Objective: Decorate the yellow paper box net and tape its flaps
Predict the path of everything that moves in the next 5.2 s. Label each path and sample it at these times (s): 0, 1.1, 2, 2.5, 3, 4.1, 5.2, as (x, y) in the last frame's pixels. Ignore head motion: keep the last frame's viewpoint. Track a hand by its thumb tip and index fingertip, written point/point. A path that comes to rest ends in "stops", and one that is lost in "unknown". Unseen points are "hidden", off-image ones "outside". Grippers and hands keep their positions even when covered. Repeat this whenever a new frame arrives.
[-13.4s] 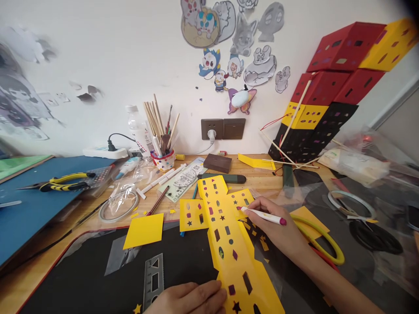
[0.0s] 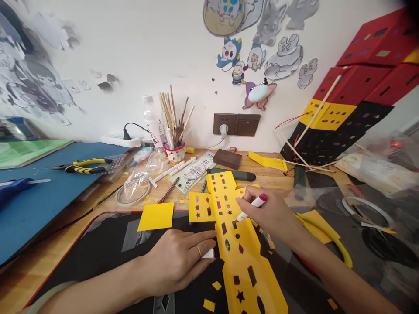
white marker with magenta end: (252, 207) (246, 221) (223, 231) (225, 224) hidden (173, 174) (173, 174)
white cap of magenta marker: (208, 254) (204, 236) (199, 235) (203, 229) hidden hidden hidden
left hand: (211, 260)/(220, 245) (208, 243)/(211, 235) (205, 240)/(204, 238) (207, 236)/(205, 236) (164, 176)/(159, 179) (161, 175)/(158, 172) unknown
right hand: (240, 199)/(254, 209) (230, 208)/(243, 225) (230, 234)/(215, 232) (231, 223)/(220, 218) (258, 179)/(252, 175) (247, 192)/(239, 198) unknown

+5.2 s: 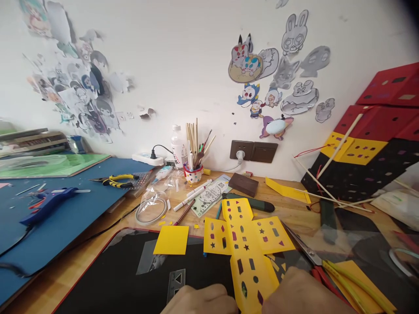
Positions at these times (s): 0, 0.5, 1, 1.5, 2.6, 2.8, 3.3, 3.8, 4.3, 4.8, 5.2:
white marker with orange end: hidden hidden (329, 215) (240, 225) (234, 230) stops
white cap of orange marker: hidden hidden (227, 301) (214, 266) stops

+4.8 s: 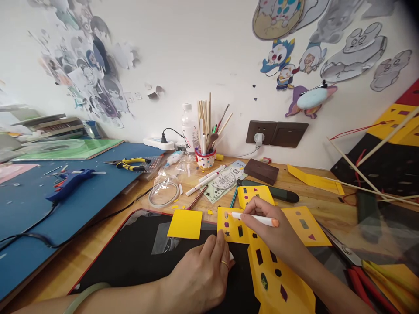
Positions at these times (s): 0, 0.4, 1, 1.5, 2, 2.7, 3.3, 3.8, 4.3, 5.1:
white marker with orange end: (255, 219) (255, 219) (254, 221) (256, 221) (255, 221) (282, 201) (289, 203) stops
right hand: (244, 214)/(248, 221) (243, 214)/(248, 221) (243, 216)/(247, 222) (244, 217)/(250, 223) (242, 216)/(248, 224) (272, 199)/(276, 203) (279, 200)/(285, 207) stops

